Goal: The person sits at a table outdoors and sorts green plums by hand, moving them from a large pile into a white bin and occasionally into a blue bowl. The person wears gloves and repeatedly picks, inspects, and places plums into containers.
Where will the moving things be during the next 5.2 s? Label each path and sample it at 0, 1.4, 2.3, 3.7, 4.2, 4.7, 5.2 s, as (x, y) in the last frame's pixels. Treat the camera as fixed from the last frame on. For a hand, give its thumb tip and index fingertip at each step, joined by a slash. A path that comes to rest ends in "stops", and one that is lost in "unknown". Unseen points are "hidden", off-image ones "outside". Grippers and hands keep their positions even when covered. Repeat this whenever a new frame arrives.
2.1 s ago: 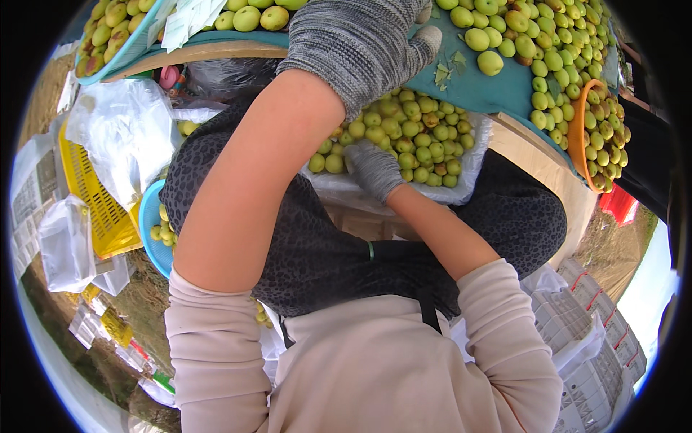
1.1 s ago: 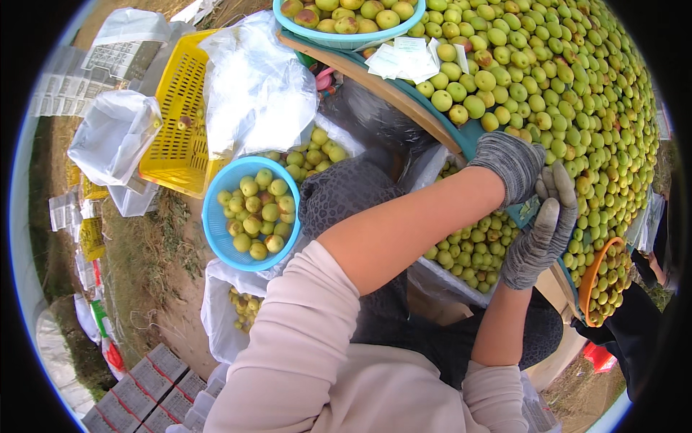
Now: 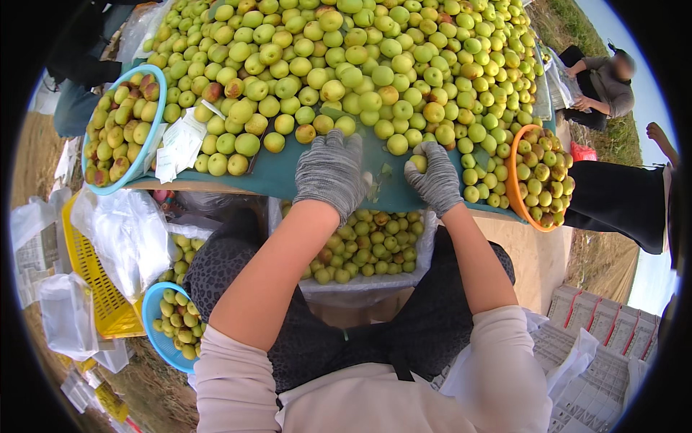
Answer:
red-yellow plum: hidden (361, 147) (311, 111) hidden hidden hidden hidden
left hand: (361, 176)/(347, 135) (367, 114)/(374, 129) (335, 105)/(323, 100) (325, 130)/(319, 118) (343, 181)/(339, 165) (309, 158)/(290, 137) (307, 164)/(320, 149)
right hand: (412, 162)/(423, 147) (449, 81)/(451, 72) (385, 119)/(389, 93) (418, 151)/(418, 131) (372, 197)/(376, 175) (370, 253)/(371, 238) (380, 240)/(383, 233)

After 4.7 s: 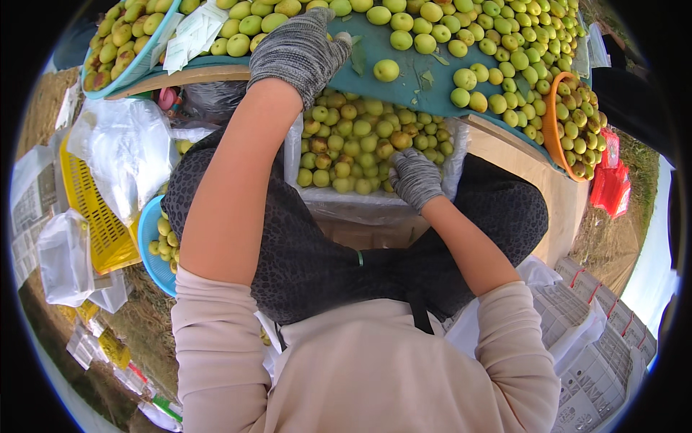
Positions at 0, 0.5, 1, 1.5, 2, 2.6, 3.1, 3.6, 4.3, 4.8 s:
left hand: (347, 40)/(325, 21) (349, 37)/(364, 26) (324, 133)/(306, 91) (168, 157)/(173, 158) (150, 245)/(150, 198) (227, 333)/(229, 331) (154, 251)/(135, 239) (202, 219)/(190, 201) (212, 211)/(200, 195) (346, 274)/(354, 253)
right hand: (396, 165)/(398, 150) (407, 154)/(410, 148) (414, 146)/(372, 138) (393, 183)/(390, 174) (375, 189)/(375, 181) (362, 200)/(359, 195) (361, 187)/(367, 158) (384, 165)/(383, 151) (334, 187)/(347, 179) (364, 263)/(337, 249)

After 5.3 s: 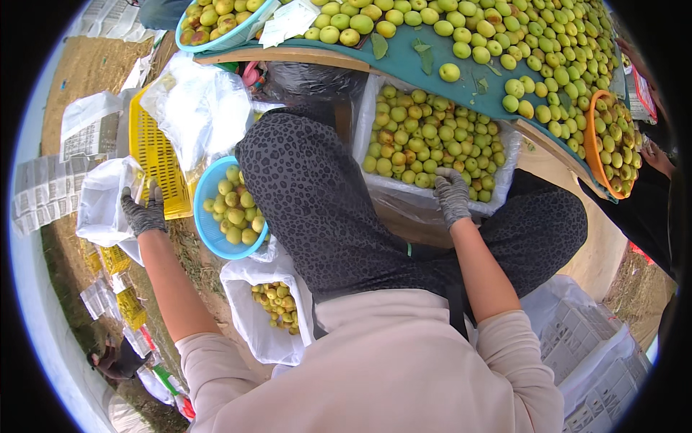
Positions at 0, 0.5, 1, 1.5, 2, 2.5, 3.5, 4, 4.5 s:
left hand: (125, 183)/(136, 180) (377, 21)/outside (368, 16)/(358, 2) (389, 17)/(379, 3) (394, 33)/(389, 18) (417, 152)/(428, 122) (245, 89)/(244, 81) (419, 154)/(421, 128) (393, 107)/(385, 88)
right hand: (439, 177)/(436, 170) (405, 184)/(414, 173) (391, 135)/(400, 113) (406, 114)/(406, 108) (394, 113)/(400, 102) (433, 150)/(403, 151) (424, 153)/(422, 127) (479, 154)/(488, 135) (448, 175)/(457, 167)

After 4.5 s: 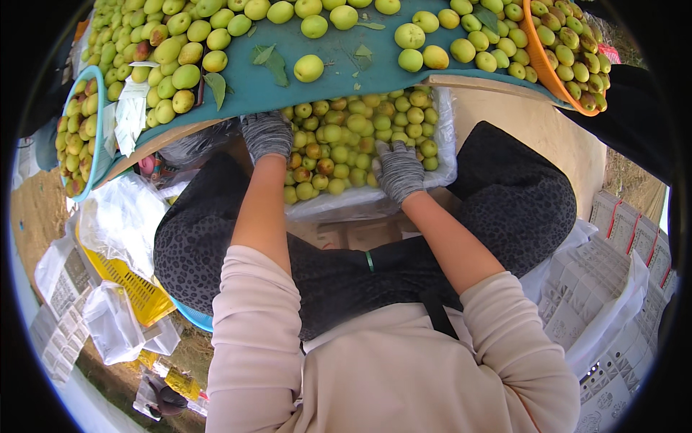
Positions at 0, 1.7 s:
left hand: (288, 116)/(271, 100) (351, 164)/(339, 122)
right hand: (380, 158)/(388, 143) (398, 154)/(390, 140)

